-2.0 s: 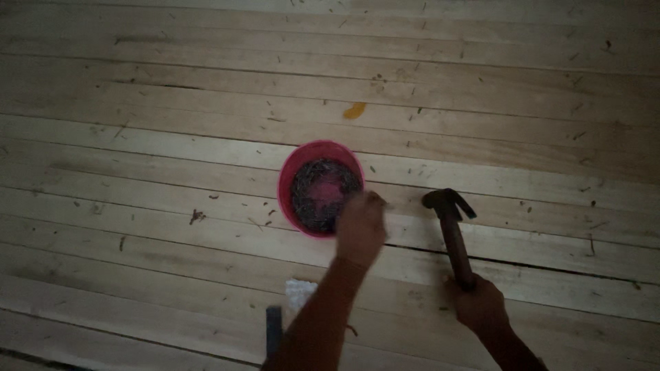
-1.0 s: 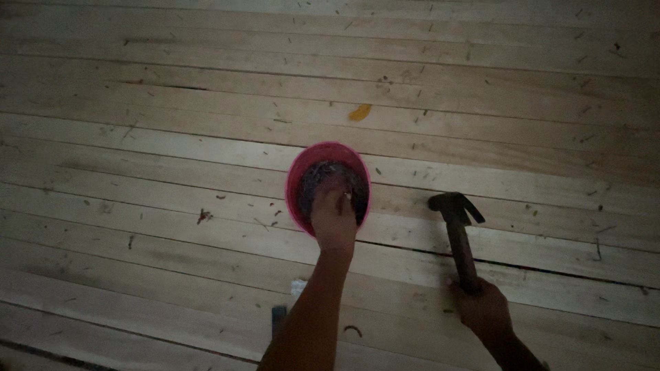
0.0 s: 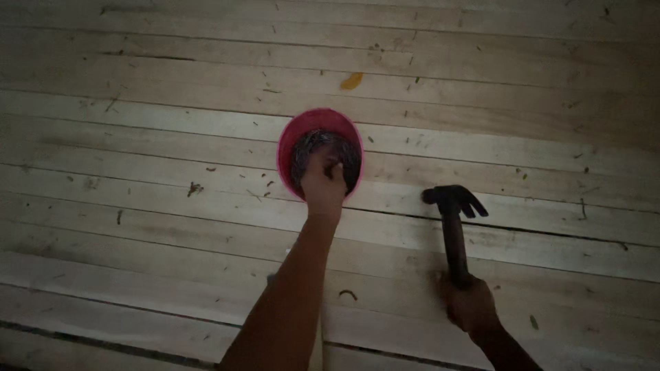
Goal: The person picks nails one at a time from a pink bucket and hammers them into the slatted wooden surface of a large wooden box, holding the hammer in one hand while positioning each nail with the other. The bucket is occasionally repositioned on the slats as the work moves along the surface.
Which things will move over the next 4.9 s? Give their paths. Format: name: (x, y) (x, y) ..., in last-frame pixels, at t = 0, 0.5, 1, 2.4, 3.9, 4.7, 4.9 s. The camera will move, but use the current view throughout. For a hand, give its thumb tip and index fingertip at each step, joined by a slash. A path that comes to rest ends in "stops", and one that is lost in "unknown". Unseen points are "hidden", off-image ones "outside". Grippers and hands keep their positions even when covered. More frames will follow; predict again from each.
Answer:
claw hammer: (453, 231) (449, 241) (446, 243) (446, 267) (436, 268) (434, 270) (431, 272)
left hand: (339, 165)/(334, 152) (339, 168)/(330, 158) (395, 225)/(394, 220) (400, 232)/(400, 230) (381, 234)/(383, 234) stops
right hand: (439, 274)/(442, 291) (438, 288)/(442, 300) (434, 290)/(435, 299) (440, 314)/(451, 319) (435, 314)/(446, 315) (432, 318)/(443, 324) (428, 322)/(437, 327)

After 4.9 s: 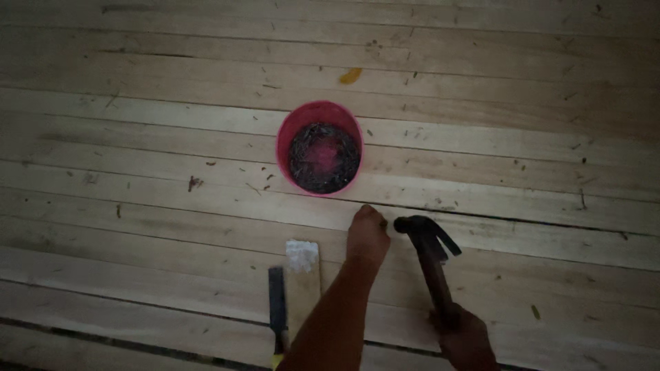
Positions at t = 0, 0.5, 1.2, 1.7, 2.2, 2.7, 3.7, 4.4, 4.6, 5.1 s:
claw hammer: (431, 265) (414, 259) (413, 258) (414, 257) (414, 259) (415, 258) (443, 288) stops
pink bucket of nails: (320, 147) (319, 145) (322, 173) stops
small metal nail: hidden hidden hidden hidden hidden hidden (388, 250) (400, 249) stops
left hand: (380, 227)/(383, 225) (334, 174)/(334, 161) (344, 197)/(341, 194) (345, 194)/(339, 190) (346, 192)/(343, 189) (339, 198)/(339, 188) (388, 252)/(387, 247) (396, 253)/(396, 248) stops
right hand: (428, 314)/(438, 320) (411, 311)/(423, 316) (412, 307)/(421, 317) (411, 307)/(418, 317) (410, 307)/(418, 314) (409, 307)/(419, 319) (442, 339)/(453, 342) (441, 340)/(452, 345) stops

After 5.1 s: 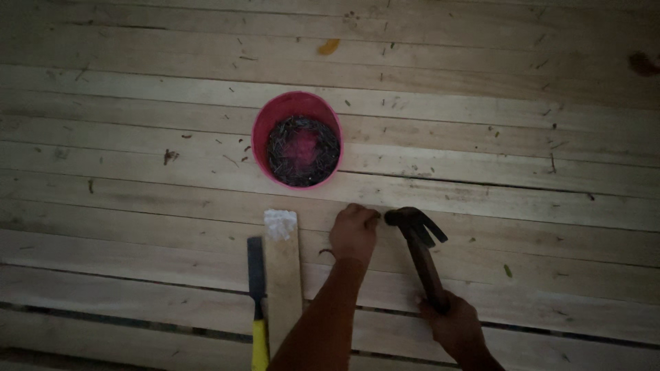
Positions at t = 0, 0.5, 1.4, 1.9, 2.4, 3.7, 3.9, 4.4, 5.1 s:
left hand: (373, 218)/(375, 214) (375, 221)/(378, 215) (375, 223)/(378, 220) (375, 223)/(378, 221) (374, 221)/(377, 220) (364, 224)/(368, 222) (363, 224)/(367, 222) (364, 222)/(367, 219) (322, 158)/(318, 154)

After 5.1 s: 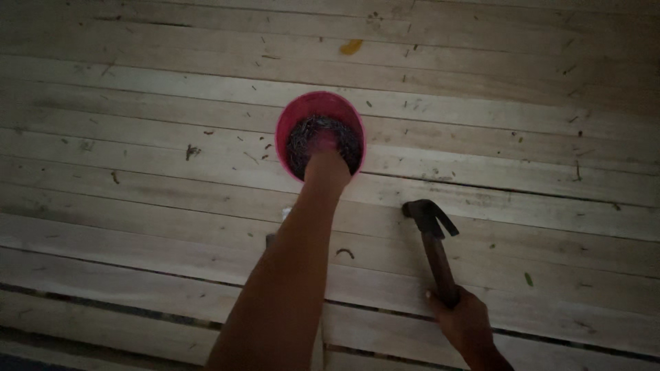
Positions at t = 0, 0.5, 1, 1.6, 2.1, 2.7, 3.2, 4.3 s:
claw hammer: (434, 247) (434, 247) (435, 247) (435, 245) (441, 266) (442, 282) (441, 286) (441, 293)
small metal nail: hidden hidden hidden hidden (373, 230) (393, 251) (396, 254) hidden
left hand: (343, 159)/(338, 155) (338, 159)/(339, 153) (338, 162)/(339, 152) (337, 163)/(338, 154) (370, 232)/(371, 225) (389, 252)/(392, 249) (392, 256)/(393, 253) (375, 257)/(379, 252)
right hand: (428, 294)/(441, 304) (426, 295)/(440, 304) (428, 294)/(439, 304) (427, 294)/(439, 305) (439, 320)/(446, 330) (439, 333)/(452, 342) (438, 337)/(451, 342) (434, 341)/(447, 328)

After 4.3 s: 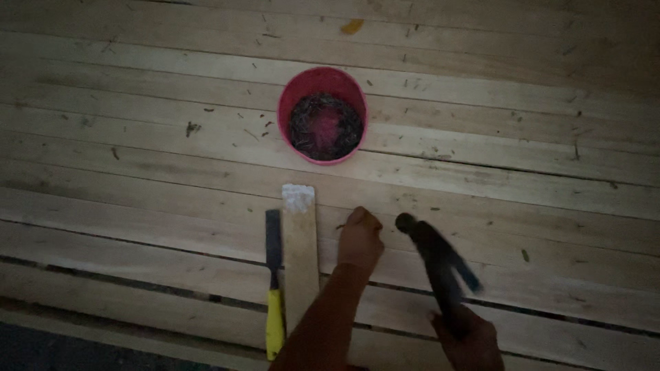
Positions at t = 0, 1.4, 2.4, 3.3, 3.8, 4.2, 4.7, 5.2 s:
claw hammer: (438, 270) (440, 249) (442, 247) (442, 249) (441, 246) (441, 246) (440, 241) (443, 266)
pink bucket of nails: (323, 115) (323, 115) (333, 146) stops
left hand: (373, 233)/(378, 228) (373, 230)/(377, 228) (345, 178)/(342, 176) (332, 158)/(334, 136) (341, 158)/(342, 151) (341, 160)/(341, 149) (341, 159)/(337, 148) (365, 210)/(366, 205)
right hand: (431, 316)/(443, 304) (436, 303)/(446, 311) (432, 293)/(443, 302) (433, 293)/(442, 302) (433, 293)/(441, 306) (430, 298)/(439, 303) (429, 294)/(443, 300) (435, 323)/(449, 336)

